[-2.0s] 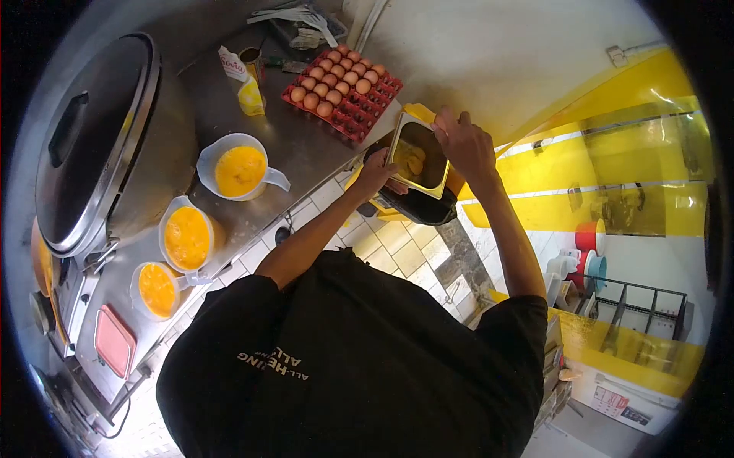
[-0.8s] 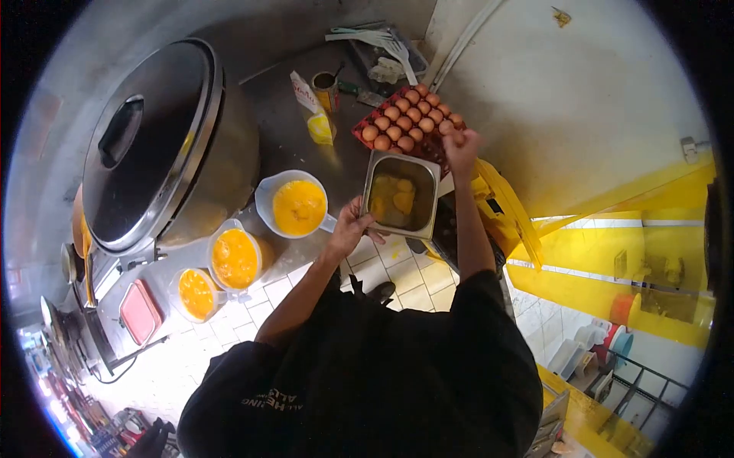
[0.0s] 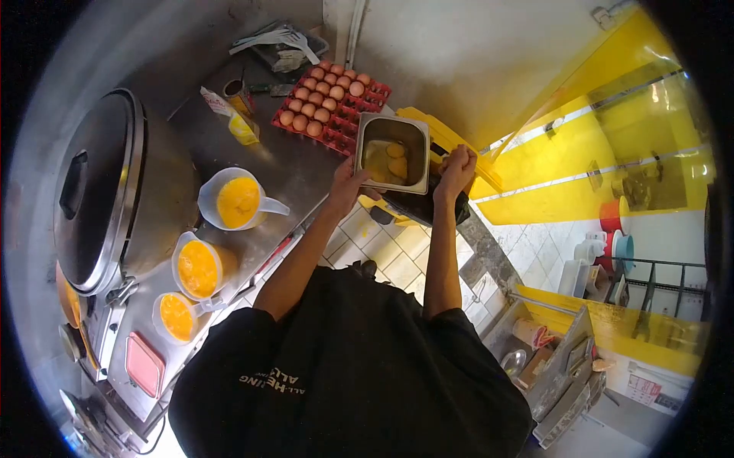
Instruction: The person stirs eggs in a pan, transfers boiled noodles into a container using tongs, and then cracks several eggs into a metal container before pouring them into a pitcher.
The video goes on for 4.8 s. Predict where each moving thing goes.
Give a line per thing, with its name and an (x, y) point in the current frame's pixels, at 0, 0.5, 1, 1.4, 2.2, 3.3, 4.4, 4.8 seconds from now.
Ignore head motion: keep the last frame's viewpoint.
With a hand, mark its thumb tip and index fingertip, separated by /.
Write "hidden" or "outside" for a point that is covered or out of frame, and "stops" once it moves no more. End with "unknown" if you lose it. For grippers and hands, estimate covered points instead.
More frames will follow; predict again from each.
square metal container: (392, 153) (406, 151) (396, 146) (396, 147) (393, 150) (389, 155) (332, 198) (334, 190)
brown egg: (456, 158) (475, 161) (469, 166) (473, 157) (475, 157) (461, 155) (357, 115) (357, 115)
brown egg: (357, 88) (357, 88) (357, 88) (357, 88) (357, 88) (357, 88) (356, 88) (375, 88)
left hand: (370, 170)/(373, 157) (384, 167)/(387, 153) (374, 161)/(378, 151) (373, 164)/(378, 151) (368, 168)/(373, 154) (363, 175)/(366, 162) (314, 225)/(317, 211) (317, 218)/(320, 203)
right hand: (453, 146)/(450, 147) (476, 150)/(476, 150) (459, 165)/(466, 156) (462, 161)/(476, 147) (464, 168)/(478, 145) (449, 161)/(458, 146) (350, 91)/(357, 78) (379, 83)/(378, 82)

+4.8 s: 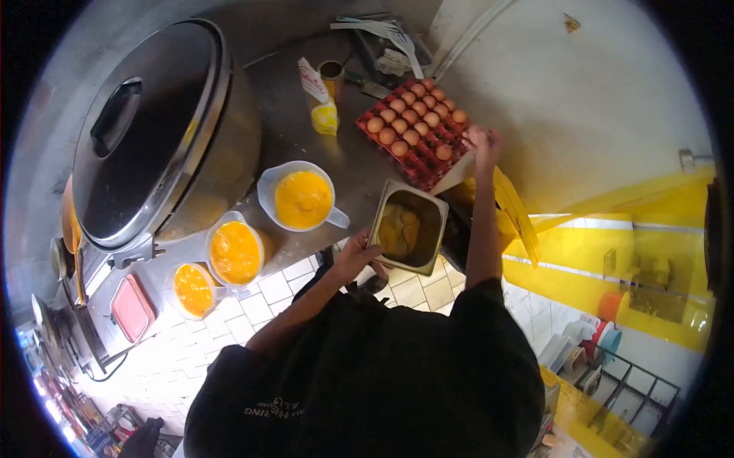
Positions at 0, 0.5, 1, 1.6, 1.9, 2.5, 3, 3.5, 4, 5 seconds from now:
square metal container: (408, 228) (463, 225) (485, 229) (489, 221) (488, 220) (483, 223) (483, 221) (447, 203) (420, 201) (477, 218)
brown egg: (475, 136) (523, 265) (539, 270) (536, 259) (540, 246) (500, 228) (527, 229) (492, 215) hidden hidden
brown egg: (460, 116) (460, 116) (460, 116) (460, 116) (460, 116) (460, 116) (460, 116) (460, 116) (459, 115) (514, 235)
left hand: (383, 249)/(389, 234) (437, 239)/(442, 225) (460, 236)/(467, 223) (465, 229)/(472, 217) (465, 227)/(472, 215) (470, 232)/(477, 218) (462, 230)/(469, 218) (420, 219)/(425, 209) (395, 222)/(399, 212) (450, 228)/(458, 217)
right hand: (482, 134)/(479, 131) (522, 246)/(514, 243) (530, 244)/(523, 241) (529, 233)/(528, 231) (534, 227)/(543, 222) (493, 211)/(502, 207) (512, 209)/(523, 197) (483, 204)/(488, 202) (452, 120)/(455, 109) (522, 233)/(516, 232)

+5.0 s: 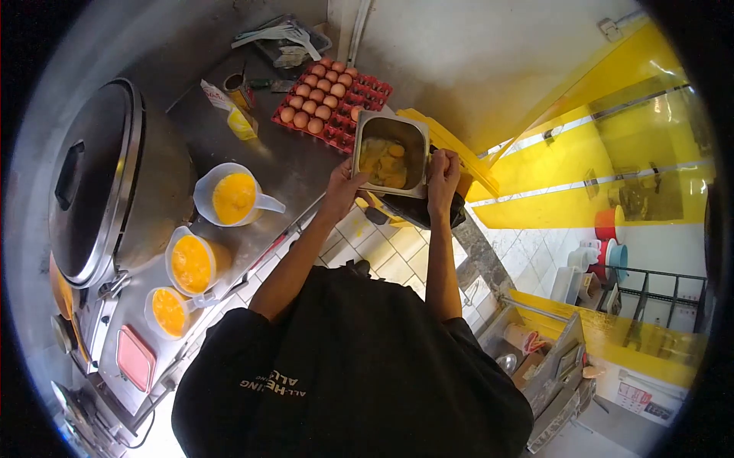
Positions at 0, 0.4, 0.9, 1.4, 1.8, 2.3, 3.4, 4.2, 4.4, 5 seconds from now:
square metal container: (391, 155) (395, 154) (405, 161) (409, 158) (383, 154) (366, 164) (404, 158) (412, 151) stops
brown egg: (444, 161) (459, 162) (416, 138) (433, 112) (440, 166) hidden hidden hidden hidden hidden
brown egg: (315, 126) (315, 126) (315, 126) (315, 126) (315, 126) (314, 124) (449, 163) (466, 161) (471, 148) (416, 141)
left hand: (367, 173)/(372, 161) (372, 174)/(377, 158) (391, 174)/(398, 162) (391, 171)/(397, 160) (365, 172)/(370, 160) (360, 170)/(366, 161) (380, 171)/(385, 157) (388, 166)/(395, 156) (390, 166)/(397, 156) (395, 171)/(400, 162)
right hand: (450, 156)/(445, 158) (449, 150)/(446, 149) (411, 148)/(418, 134) (426, 121)/(438, 107) (437, 160)/(451, 149) (315, 123)/(314, 110) (457, 160)/(451, 160) (469, 152)/(466, 154) (458, 144)/(466, 138) (408, 151)/(416, 141)

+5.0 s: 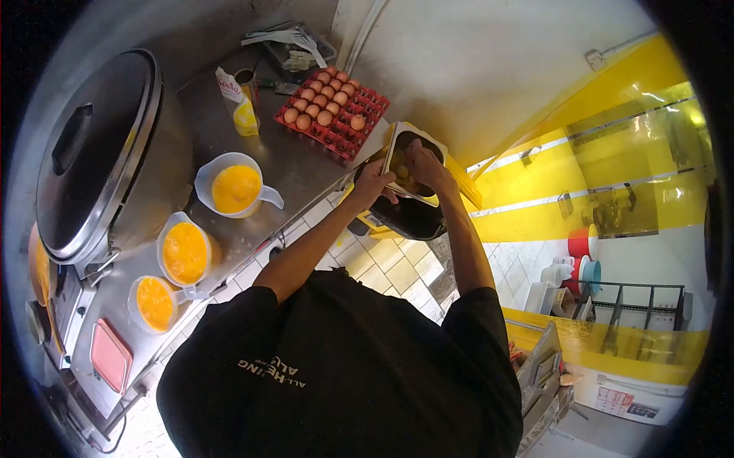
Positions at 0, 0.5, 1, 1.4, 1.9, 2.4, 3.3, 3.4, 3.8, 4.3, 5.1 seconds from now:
square metal container: (411, 160) (406, 162) (367, 156) (333, 176) (345, 170) (377, 162) (402, 159) (404, 160) (409, 160) (411, 161) (369, 167)
brown egg: (413, 151) (435, 125) hidden hidden hidden hidden hidden hidden hidden hidden hidden
brown egg: (325, 118) (325, 118) (325, 118) (323, 116) (404, 152) (438, 173) (452, 166) (457, 160) (412, 147) (462, 114) hidden
left hand: (396, 175)/(400, 168) (387, 174)/(393, 163) (345, 172)/(349, 164) (315, 197)/(319, 188) (325, 191)/(330, 182) (355, 178)/(360, 170) (380, 174)/(385, 165) (383, 174)/(388, 165) (393, 173)/(399, 164) (392, 173)/(397, 166) (343, 191)/(347, 183)
right hand: (406, 159)/(414, 150) (425, 131)/(434, 125) (422, 160)/(428, 155) (320, 123)/(319, 108) (405, 142)/(399, 140) (429, 161)/(426, 162) (448, 153)/(448, 156) (445, 149)/(450, 148) (408, 150)/(416, 143) (450, 117)/(462, 106) (417, 142)/(400, 135)

